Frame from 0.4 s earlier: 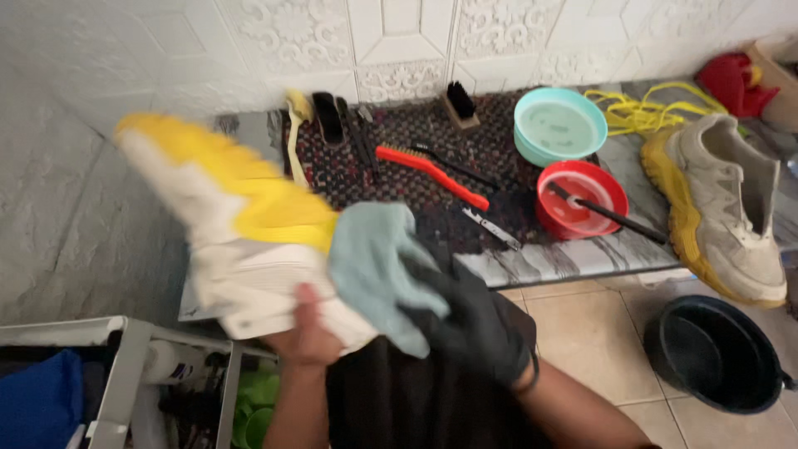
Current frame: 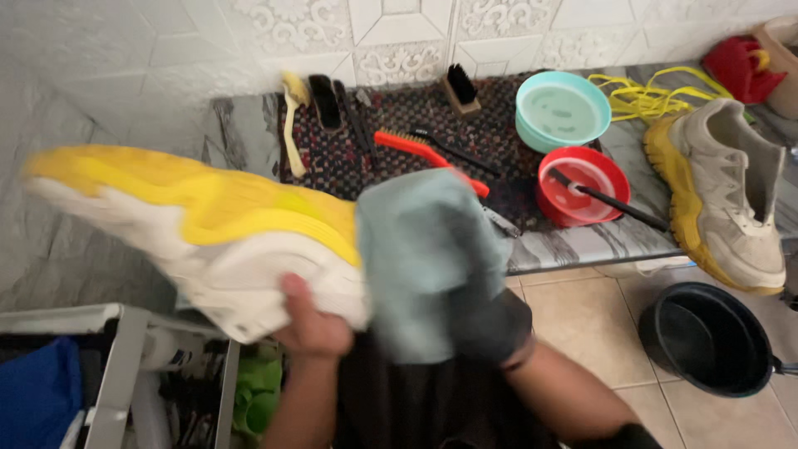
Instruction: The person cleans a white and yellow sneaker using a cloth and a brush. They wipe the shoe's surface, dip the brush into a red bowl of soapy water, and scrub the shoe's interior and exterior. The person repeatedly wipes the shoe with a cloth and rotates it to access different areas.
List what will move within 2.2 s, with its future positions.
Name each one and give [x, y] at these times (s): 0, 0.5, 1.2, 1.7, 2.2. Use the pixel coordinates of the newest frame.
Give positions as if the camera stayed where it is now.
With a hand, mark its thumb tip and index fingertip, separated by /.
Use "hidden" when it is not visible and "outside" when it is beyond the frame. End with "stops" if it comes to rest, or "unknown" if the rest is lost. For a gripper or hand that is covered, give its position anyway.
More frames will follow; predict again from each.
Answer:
white and yellow sneaker: [218, 237] [207, 256] [188, 265] [197, 269] [195, 275]
light blue cloth: [421, 256] [405, 249] [384, 248] [389, 249] [385, 242]
left hand: [267, 274]/[210, 258] [260, 271]/[201, 262] [226, 294]/[177, 285] [204, 299]/[149, 276] [217, 316]/[152, 308]
right hand: [403, 302]/[402, 262] [423, 266]/[443, 226] [402, 269]/[409, 226] [399, 278]/[394, 255] [384, 274]/[381, 244]

